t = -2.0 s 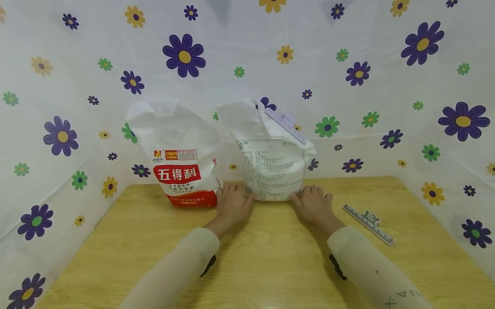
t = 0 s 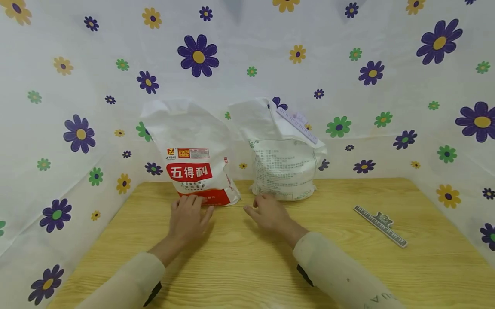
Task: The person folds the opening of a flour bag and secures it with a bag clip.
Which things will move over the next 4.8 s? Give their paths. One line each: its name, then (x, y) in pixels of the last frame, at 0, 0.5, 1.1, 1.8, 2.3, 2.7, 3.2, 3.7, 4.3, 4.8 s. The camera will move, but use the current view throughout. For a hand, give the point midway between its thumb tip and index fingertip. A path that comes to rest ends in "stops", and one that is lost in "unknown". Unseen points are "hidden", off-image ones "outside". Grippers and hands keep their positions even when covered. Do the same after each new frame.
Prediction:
white and red flour bag: (191, 155) (191, 155) (191, 155) (191, 155) (189, 159) (188, 163) (190, 163) (194, 164) (198, 167) (206, 170)
left hand: (204, 201) (189, 176) (177, 125) (183, 108) (177, 109) (176, 110) (177, 111) (179, 112) (185, 114) (192, 115)
right hand: (242, 204) (234, 200) (232, 198) (232, 198) (233, 197) (232, 197) (233, 204) (234, 207) (240, 211) (246, 216)

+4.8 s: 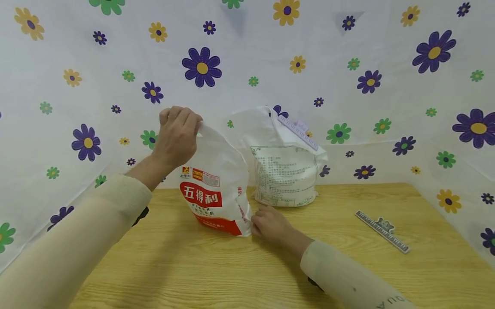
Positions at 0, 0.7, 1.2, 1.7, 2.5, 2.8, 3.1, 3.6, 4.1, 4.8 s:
white and red flour bag: (210, 177) (222, 180) (235, 182) (251, 185) (273, 186) (281, 185) (288, 185) (292, 185) (291, 186) (289, 189)
left hand: (196, 123) (210, 125) (211, 127) (215, 130) (230, 132) (240, 131) (248, 130) (257, 131) (259, 133) (258, 138)
right hand: (249, 222) (261, 226) (272, 228) (285, 229) (305, 226) (311, 224) (314, 222) (321, 194) (326, 149) (312, 160)

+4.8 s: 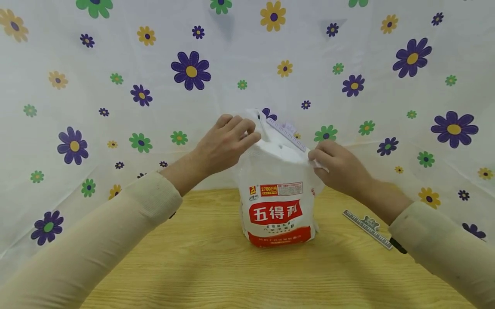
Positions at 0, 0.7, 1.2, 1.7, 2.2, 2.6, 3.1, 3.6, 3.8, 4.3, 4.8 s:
gray bag clip: (368, 228) (368, 228) (368, 228) (368, 228) (368, 228) (368, 228) (368, 228) (368, 228) (368, 228) (366, 226) (359, 204)
left hand: (247, 140) (267, 147) (266, 146) (274, 151) (270, 151) (269, 151) (271, 154) stops
right hand: (300, 161) (285, 161) (282, 163) (282, 166) (292, 164) (309, 168) (330, 178) (345, 195) (350, 207) (350, 218) (343, 195)

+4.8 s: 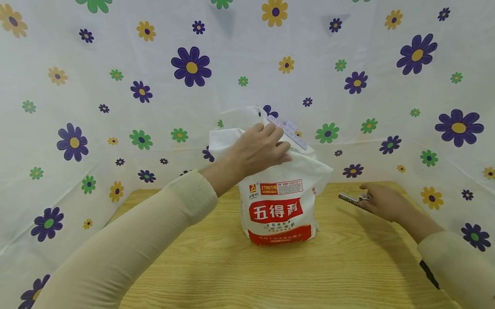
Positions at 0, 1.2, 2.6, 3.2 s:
gray bag clip: (361, 204) (339, 160) (304, 159) (298, 151)
right hand: (345, 194) (329, 160) (292, 151) (286, 142)

